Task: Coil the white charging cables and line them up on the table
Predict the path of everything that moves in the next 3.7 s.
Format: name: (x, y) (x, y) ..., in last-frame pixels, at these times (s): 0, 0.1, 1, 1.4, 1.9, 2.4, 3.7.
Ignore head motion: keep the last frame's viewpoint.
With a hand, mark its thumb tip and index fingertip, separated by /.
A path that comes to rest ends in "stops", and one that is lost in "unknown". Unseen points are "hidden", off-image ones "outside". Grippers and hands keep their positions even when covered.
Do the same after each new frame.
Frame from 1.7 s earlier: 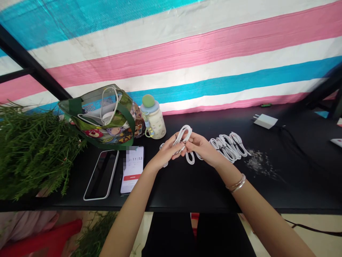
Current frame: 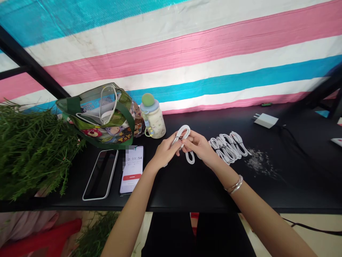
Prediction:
left hand: (182, 140)/(185, 134) (181, 140)/(184, 133) (177, 136)/(178, 123) (181, 137)/(184, 127) (183, 139)/(187, 129) (182, 140)/(185, 132) (178, 136)/(181, 138)

